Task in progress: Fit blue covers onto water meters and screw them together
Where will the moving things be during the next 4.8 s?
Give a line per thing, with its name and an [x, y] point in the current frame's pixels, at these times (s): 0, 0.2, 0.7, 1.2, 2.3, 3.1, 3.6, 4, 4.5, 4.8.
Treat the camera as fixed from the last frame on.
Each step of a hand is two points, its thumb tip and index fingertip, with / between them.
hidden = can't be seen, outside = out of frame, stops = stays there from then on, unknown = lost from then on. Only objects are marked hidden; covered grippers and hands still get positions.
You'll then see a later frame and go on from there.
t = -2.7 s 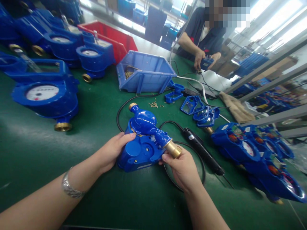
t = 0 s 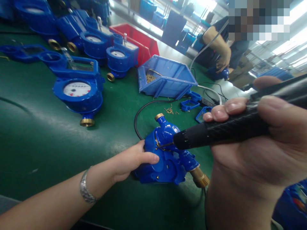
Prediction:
blue water meter with brass fittings: [164, 153] [164, 154] [159, 160] [155, 159] [159, 156] [158, 152] [165, 168] [166, 173] [167, 182] [172, 179]
black corded electric screwdriver: [252, 118] [250, 113] [235, 103] [225, 109] [256, 152] [230, 155] [231, 179] [232, 192] [216, 198] [241, 188]
left hand: [162, 159]/[159, 144] [162, 159]/[159, 144] [163, 160]/[163, 141] [162, 161]/[165, 145] [162, 157]/[160, 143] [160, 157]/[162, 150] [160, 156]/[157, 148] unknown
right hand: [262, 101]/[267, 95] [246, 98]/[255, 94] [190, 116]/[207, 105] [186, 119]/[197, 109] [247, 157]/[245, 141] [209, 159]/[216, 139] unknown

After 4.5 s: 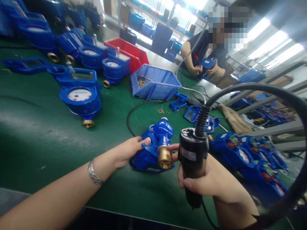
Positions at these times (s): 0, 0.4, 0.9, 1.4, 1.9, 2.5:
blue water meter with brass fittings: [154, 147] [154, 148] [152, 150] [152, 150] [152, 153] [148, 149]
black corded electric screwdriver: [193, 166] [209, 156] [251, 141] [236, 140] [228, 147] [247, 153]
left hand: [153, 139]/[155, 146] [155, 146]/[156, 147] [156, 145]/[157, 145] [156, 145]/[156, 144] [155, 146]/[153, 143] [152, 116]/[149, 116]
right hand: [185, 187]/[170, 159] [197, 169]/[188, 142] [239, 137]/[252, 119] [209, 144]/[216, 132] [210, 146]/[215, 137] [208, 154]/[219, 140]

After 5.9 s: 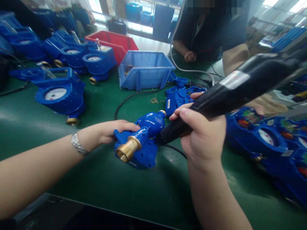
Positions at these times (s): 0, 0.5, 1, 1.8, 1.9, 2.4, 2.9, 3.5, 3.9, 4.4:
blue water meter with brass fittings: [141, 139] [141, 142] [141, 141] [133, 145] [132, 145] [135, 146] [146, 123] [131, 141] [137, 146] [138, 143]
black corded electric screwdriver: [225, 96] [208, 104] [211, 103] [218, 149] [218, 152] [224, 150] stops
left hand: [143, 129]/[142, 134] [140, 129]/[142, 134] [142, 129]/[143, 132] [117, 140]/[119, 137] [109, 144]/[106, 129] [122, 144]/[131, 147] [135, 138]/[138, 114] [128, 138]/[133, 132] [132, 138]/[137, 134] [128, 175]/[133, 143]
right hand: [184, 108]/[199, 96] [173, 113]/[182, 104] [172, 114]/[184, 103] unknown

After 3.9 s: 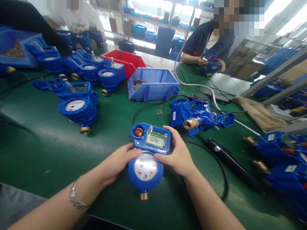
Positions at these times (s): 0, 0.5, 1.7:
left hand: [146, 149]/[147, 145] [140, 187]/[142, 154] unknown
right hand: [153, 156]/[163, 126] [155, 144]/[162, 124] [130, 179]/[147, 156]

